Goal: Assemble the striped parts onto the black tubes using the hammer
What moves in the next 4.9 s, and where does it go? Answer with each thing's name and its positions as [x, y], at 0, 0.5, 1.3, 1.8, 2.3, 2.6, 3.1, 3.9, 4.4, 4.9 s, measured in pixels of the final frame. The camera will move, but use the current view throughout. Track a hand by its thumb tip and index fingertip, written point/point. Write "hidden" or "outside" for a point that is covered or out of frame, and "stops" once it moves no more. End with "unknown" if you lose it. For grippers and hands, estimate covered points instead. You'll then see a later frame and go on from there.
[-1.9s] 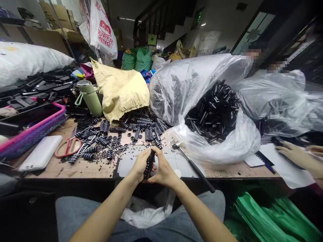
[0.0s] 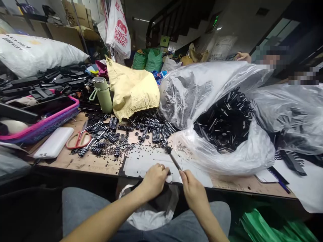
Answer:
hammer with black handle: [181, 171] [196, 170] [196, 173] [196, 173] [196, 173] [196, 173] [196, 173] [196, 173] [197, 173] [183, 180]
striped roller rod: [144, 136] [142, 133] [153, 148] [153, 156] [153, 165] [154, 168] [153, 171] [157, 170] [153, 163] [154, 167]
black plastic tube: hidden hidden [181, 144] [163, 159] [159, 167] [158, 168] [157, 171] [159, 169] [158, 162] [152, 165]
left hand: [165, 173]/[169, 168] [142, 138]/[144, 136] [161, 146]/[160, 147] [164, 157]/[160, 158] [159, 151]/[161, 150] [161, 153]/[163, 153] [161, 156]/[162, 161] [165, 157]/[167, 160] [154, 165]/[161, 160] [167, 177]/[166, 161]
right hand: [181, 173]/[182, 180] [193, 156]/[195, 156] [190, 150]/[188, 145] [162, 172]/[167, 144] [158, 182]/[164, 151] [156, 184]/[163, 151] [154, 186]/[161, 155] [154, 182]/[164, 155] [193, 170]/[194, 172] [178, 180]/[174, 185]

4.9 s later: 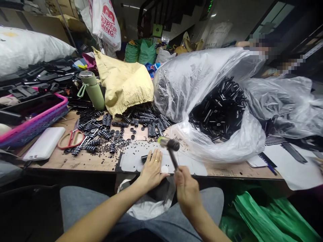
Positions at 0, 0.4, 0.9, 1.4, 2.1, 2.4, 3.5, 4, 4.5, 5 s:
hammer with black handle: [178, 171] [180, 162] [194, 164] [196, 164] [196, 164] [196, 164] [196, 164] [196, 164] [184, 170] [162, 178]
black plastic tube: [148, 159] [158, 164] hidden hidden hidden hidden hidden hidden hidden hidden
striped roller rod: [120, 124] [120, 124] [120, 123] [134, 147] [135, 148] [149, 152] [150, 163] [155, 160] [149, 155] hidden
black plastic tube: hidden hidden hidden hidden [201, 129] [178, 149] [154, 162] [158, 158] [154, 154] [147, 161]
left hand: [164, 169]/[162, 154] [161, 164]/[164, 159] [129, 125]/[129, 125] [140, 145]/[141, 140] [140, 148]/[140, 142] [157, 156]/[156, 150] [156, 145]/[157, 151] [156, 159]/[160, 151] [149, 158]/[157, 153] [159, 165]/[162, 153]
right hand: [173, 171]/[170, 176] [179, 162]/[180, 167] [176, 151]/[177, 151] [144, 128]/[143, 131] [203, 126]/[204, 124] [185, 142]/[182, 143] [150, 176]/[156, 144] [158, 165]/[164, 147] [182, 168]/[180, 172] [159, 173]/[160, 179]

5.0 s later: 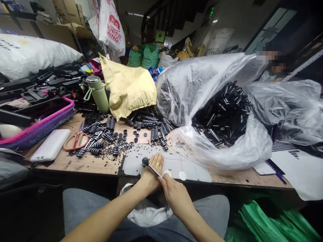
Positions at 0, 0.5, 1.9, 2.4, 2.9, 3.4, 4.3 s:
hammer with black handle: [166, 182] [201, 165] [203, 169] stops
striped roller rod: hidden [108, 122] [110, 122] [126, 129] [154, 151] [153, 155] [151, 161]
black plastic tube: hidden hidden hidden [209, 132] [162, 146] [162, 160] [167, 168]
left hand: [162, 168]/[165, 156] [132, 153]/[130, 143] [119, 120]/[116, 116] [130, 132]/[129, 128] [164, 146]/[159, 148] [159, 153]/[159, 153] [152, 146]/[156, 143]
right hand: [163, 176]/[163, 182] [198, 161]/[201, 166] unknown

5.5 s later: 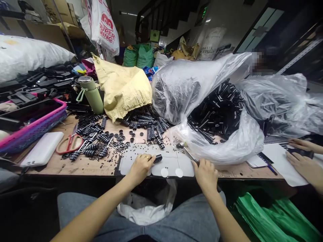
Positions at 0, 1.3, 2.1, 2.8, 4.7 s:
hammer with black handle: [198, 165] [192, 165] stops
striped roller rod: [149, 134] [148, 133] [144, 151] [135, 150] [146, 151]
left hand: [152, 162]/[157, 156] [150, 137]/[148, 137] [149, 153]/[149, 150] [138, 151]/[140, 145] [151, 150]/[150, 144]
right hand: [191, 161]/[197, 162] [188, 162]/[192, 165] [148, 135]/[146, 135] [141, 143]/[139, 146] [210, 138]/[207, 137]

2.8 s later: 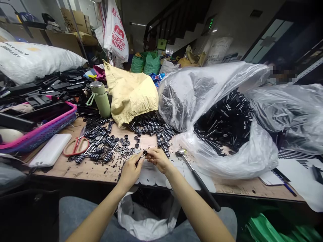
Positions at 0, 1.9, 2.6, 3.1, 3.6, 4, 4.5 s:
striped roller rod: [141, 158] [152, 159] [155, 166] [158, 173] [154, 175] stops
black plastic tube: hidden [214, 146] [163, 164] [163, 166] [157, 174] stops
left hand: [143, 159]/[145, 152] [157, 158]/[155, 152] [166, 166]/[160, 166] [163, 170]/[164, 165] [158, 158]/[161, 158] [160, 159]/[162, 160] [160, 159]/[163, 160]
right hand: [146, 151]/[144, 153] [218, 149]/[215, 147] [169, 172]/[167, 154] [172, 158]/[159, 162] [156, 189]/[159, 156] [153, 191]/[160, 156] [155, 189]/[158, 157]

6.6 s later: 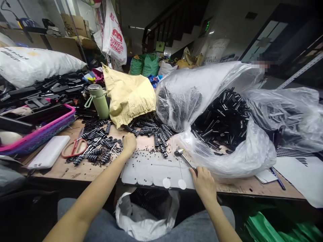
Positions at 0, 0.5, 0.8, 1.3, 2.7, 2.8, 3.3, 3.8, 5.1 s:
striped roller rod: [123, 141] [129, 148] [119, 163] [116, 164] hidden hidden hidden hidden hidden
striped roller rod: hidden hidden hidden hidden [111, 128] [110, 129] [136, 158] [151, 161] [124, 157]
left hand: [134, 138]/[135, 139] [127, 151]/[127, 154] [115, 166]/[115, 169] [111, 171]/[112, 174] [113, 134]/[115, 123] [114, 133]/[115, 124] [139, 155]/[141, 156] [153, 162]/[153, 152] [126, 158]/[128, 153]
right hand: [191, 170]/[197, 173] [181, 162]/[184, 159] [146, 149]/[144, 149] [137, 144]/[136, 144] [160, 162]/[160, 160] [159, 162]/[158, 160] [141, 148]/[139, 148] [141, 148]/[140, 146] [130, 154]/[128, 150]

